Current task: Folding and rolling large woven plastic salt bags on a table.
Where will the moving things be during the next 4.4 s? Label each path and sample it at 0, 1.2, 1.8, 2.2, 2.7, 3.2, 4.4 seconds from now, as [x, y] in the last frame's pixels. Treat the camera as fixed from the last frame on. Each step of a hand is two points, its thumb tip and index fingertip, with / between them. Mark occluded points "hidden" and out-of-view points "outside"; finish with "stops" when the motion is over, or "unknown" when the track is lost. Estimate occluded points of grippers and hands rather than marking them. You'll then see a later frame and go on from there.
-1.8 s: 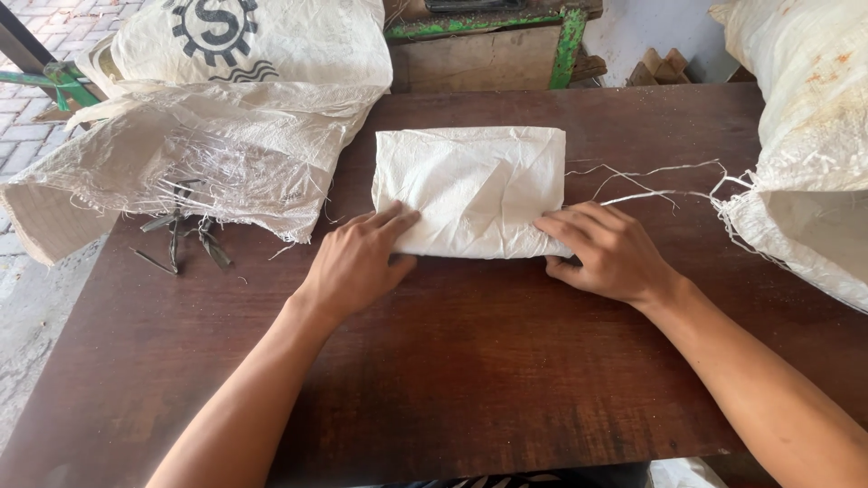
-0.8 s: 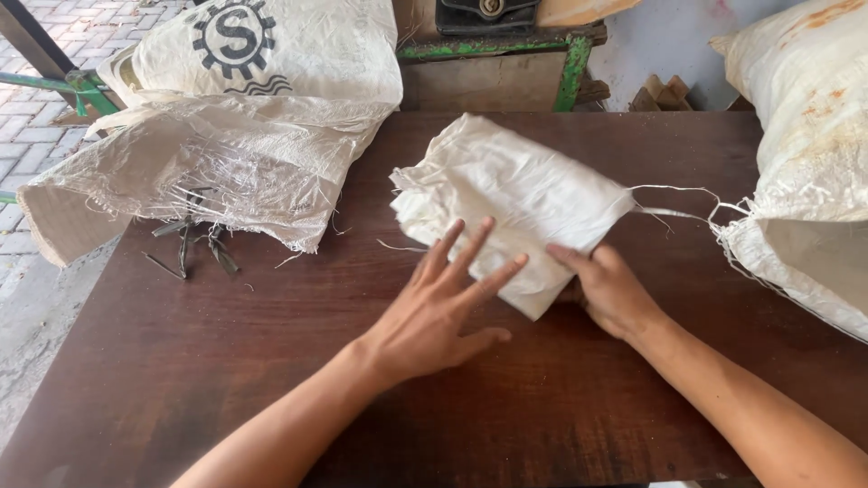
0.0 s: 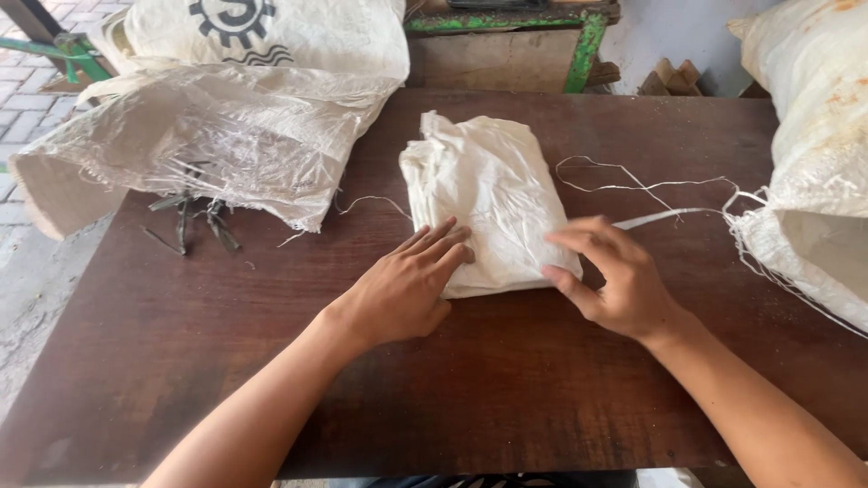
left hand: [445, 304]/[465, 252] [456, 303]/[467, 250] [454, 302]/[459, 254] [454, 297]/[460, 251] [453, 299]/[456, 250] [455, 290]/[453, 253] [456, 256]/[450, 245]
right hand: [543, 281]/[546, 252] [532, 298]/[527, 248] [570, 260]/[568, 214] [630, 221]/[636, 208] [535, 298]/[525, 255] [538, 276]/[526, 255] [542, 258]/[540, 251]

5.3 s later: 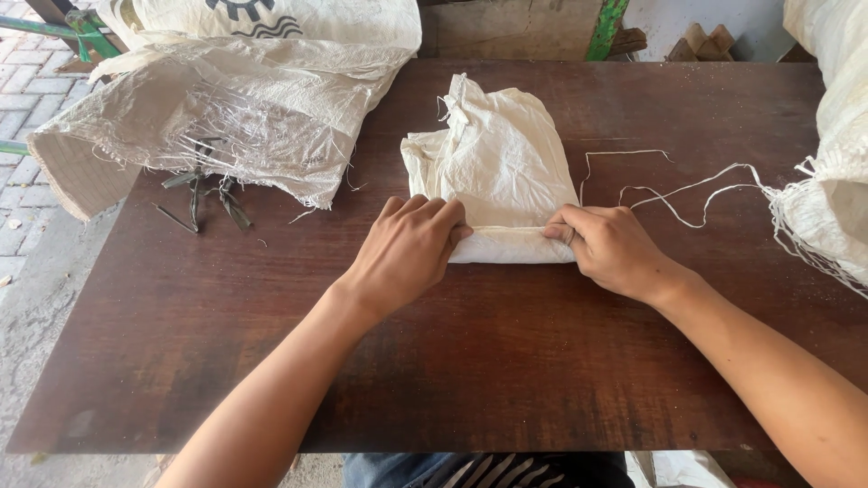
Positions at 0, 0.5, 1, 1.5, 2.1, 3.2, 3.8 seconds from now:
small folded white woven bag: [494, 179] [494, 181] [487, 184] [488, 183] [496, 189] [490, 194] [496, 203]
left hand: [469, 232]/[454, 226] [472, 227]/[448, 228] [470, 226]/[447, 226] [473, 247]/[452, 225] [476, 254]/[452, 229] [459, 216]/[442, 223] [471, 251]/[445, 212]
right hand: [556, 231]/[550, 232] [543, 237]/[546, 230] [534, 266]/[537, 243] [530, 260]/[532, 240] [544, 236]/[532, 228] [546, 255]/[530, 221] [537, 252]/[544, 228]

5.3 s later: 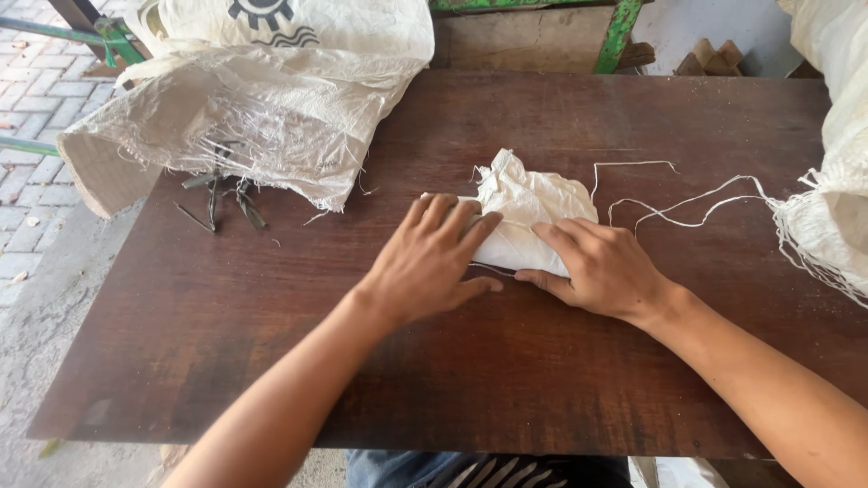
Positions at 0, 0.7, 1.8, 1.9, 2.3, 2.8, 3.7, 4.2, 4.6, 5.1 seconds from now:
small folded white woven bag: [518, 224] [513, 236] [509, 241] [513, 243] [516, 245] [519, 255] [518, 274] [533, 301] [684, 332] outside
left hand: [503, 270]/[488, 210] [506, 236]/[461, 226] [525, 265]/[466, 233] [526, 263]/[466, 234] [515, 277]/[481, 218] [503, 288]/[485, 214] [497, 296]/[490, 223] [509, 329]/[509, 258] [674, 351]/[649, 284] outside
right hand: [522, 280]/[537, 230] [535, 280]/[534, 219] [535, 273]/[536, 217] [530, 286]/[535, 215] [527, 284]/[544, 223] [530, 281]/[545, 256] [533, 272]/[532, 265] [569, 344]/[526, 301] [699, 411]/[696, 334] outside

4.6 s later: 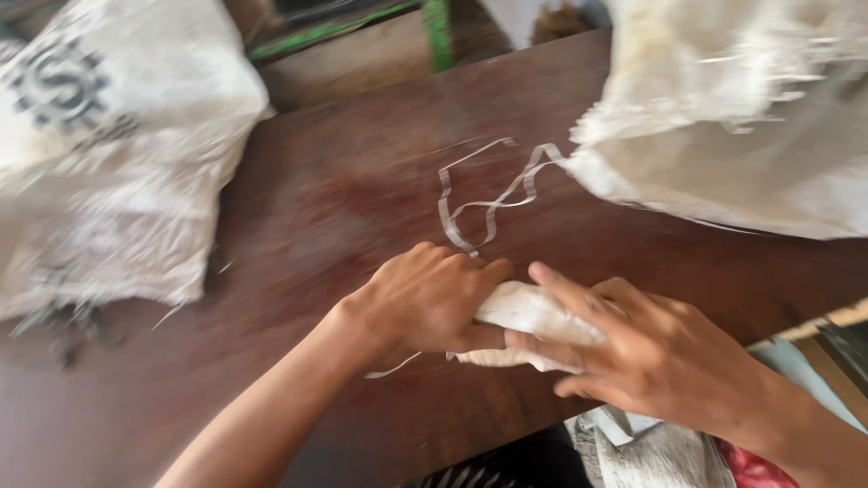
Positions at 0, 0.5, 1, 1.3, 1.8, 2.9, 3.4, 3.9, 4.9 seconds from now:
small folded white woven bag: [526, 320] outside [821, 59] [854, 28] [817, 23] outside hidden hidden hidden
large stained white woven sack with frayed opening: [739, 102] [739, 102] [853, 65] [792, 54] [802, 64] [783, 58] [778, 49] [748, 7] [700, 67]
left hand: [522, 341]/[496, 279] [807, 143]/[867, 18] outside outside outside outside [650, 34]/outside [611, 89]/[692, 46] [482, 128]/[470, 50]
right hand: [561, 389]/[520, 326] outside [843, 75]/[847, 55] outside [828, 32]/outside [858, 31]/outside unknown

